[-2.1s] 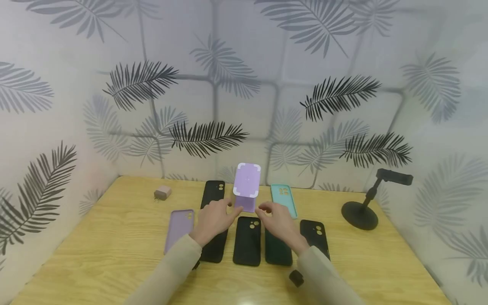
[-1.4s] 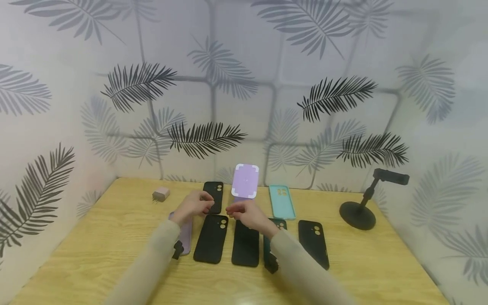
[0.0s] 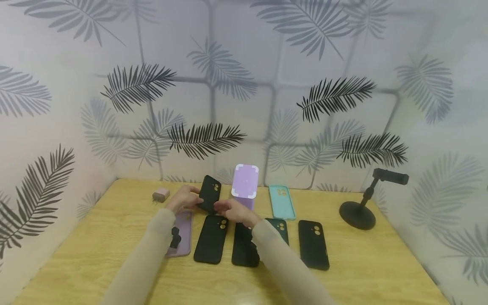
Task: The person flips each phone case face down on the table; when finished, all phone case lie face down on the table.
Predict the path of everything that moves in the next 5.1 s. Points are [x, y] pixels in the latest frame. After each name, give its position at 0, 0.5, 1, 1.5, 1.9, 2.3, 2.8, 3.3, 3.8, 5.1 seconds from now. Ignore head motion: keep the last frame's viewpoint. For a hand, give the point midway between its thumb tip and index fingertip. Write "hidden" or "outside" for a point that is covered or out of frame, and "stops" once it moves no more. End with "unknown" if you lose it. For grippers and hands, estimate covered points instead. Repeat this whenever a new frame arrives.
left hand: [207, 193] [212, 189] [214, 191] [213, 192] [209, 190] [207, 190] [206, 189] [205, 190] [203, 192] [179, 207]
right hand: [221, 205] [219, 200] [213, 195] [220, 194] [223, 198] [219, 200] [220, 201] [221, 202] [217, 204] [191, 240]

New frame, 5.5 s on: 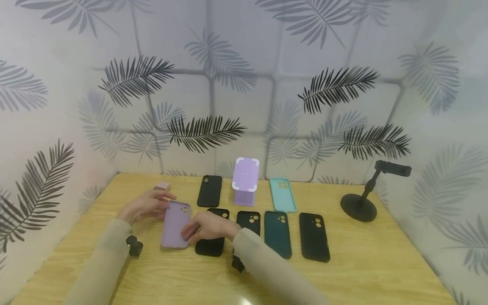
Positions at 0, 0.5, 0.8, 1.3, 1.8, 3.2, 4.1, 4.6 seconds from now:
lavender phone case: [176, 225] [177, 223] [181, 224] [183, 225] [183, 224] [178, 226] [178, 234] [178, 234]
left hand: [180, 198] [183, 195] [187, 195] [190, 194] [193, 196] [188, 206] [197, 203] [207, 211]
right hand: [191, 233] [187, 228] [185, 219] [185, 214] [191, 213] [196, 221] [224, 216] [228, 217]

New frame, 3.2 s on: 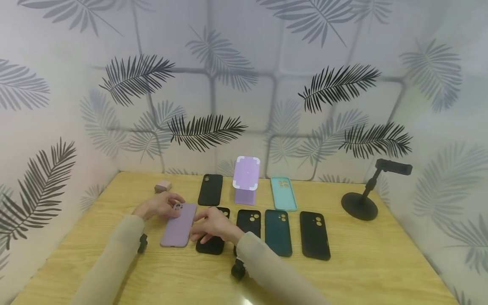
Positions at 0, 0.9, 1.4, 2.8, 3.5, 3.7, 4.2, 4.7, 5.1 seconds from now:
black phone case: [212, 238] [212, 238] [212, 238] [211, 226] [214, 225] [214, 225] [217, 225] [215, 227] [214, 227]
left hand: [188, 205] [198, 202] [208, 210] [217, 198] [222, 197] [222, 198] [219, 204] [215, 204] [212, 205]
right hand: [197, 220] [225, 215] [229, 216] [217, 216] [219, 213] [222, 210] [230, 213] [230, 216] [229, 217]

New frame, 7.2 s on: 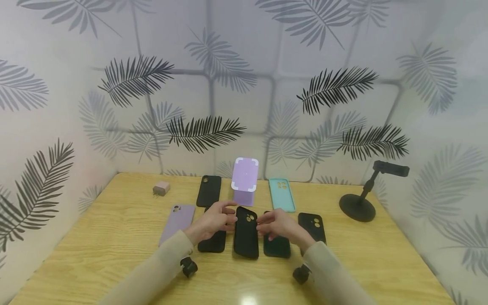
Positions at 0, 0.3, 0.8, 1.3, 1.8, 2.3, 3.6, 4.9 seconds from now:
left hand: [240, 206] [240, 204] [242, 203] [244, 201] [247, 202] [243, 205] [247, 206] [265, 212]
right hand: [257, 219] [249, 220] [243, 224] [244, 222] [251, 219] [256, 222] [278, 218] [284, 226]

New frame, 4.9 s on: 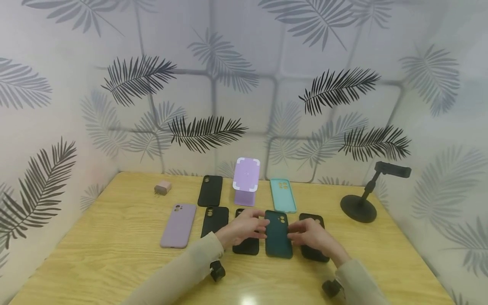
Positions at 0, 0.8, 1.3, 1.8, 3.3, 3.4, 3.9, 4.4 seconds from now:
left hand: [266, 212] [268, 209] [275, 210] [273, 214] [270, 205] [272, 204] [273, 197] [272, 198]
right hand: [285, 226] [273, 223] [273, 222] [285, 217] [288, 210] [288, 209] [295, 202] [299, 197]

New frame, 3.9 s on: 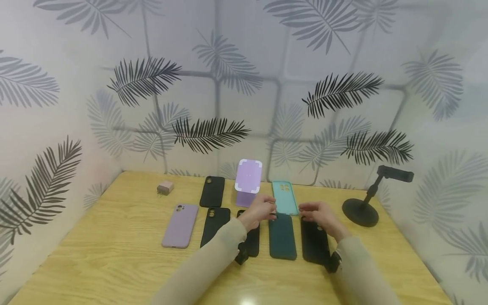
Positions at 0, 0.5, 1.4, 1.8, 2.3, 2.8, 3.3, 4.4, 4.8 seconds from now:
left hand: [274, 199] [274, 200] [275, 198] [277, 198] [281, 194] [285, 198] [277, 199] [284, 203] [293, 214]
right hand: [296, 205] [301, 199] [293, 201] [293, 199] [287, 194] [285, 191] [292, 194] [305, 200] [312, 205]

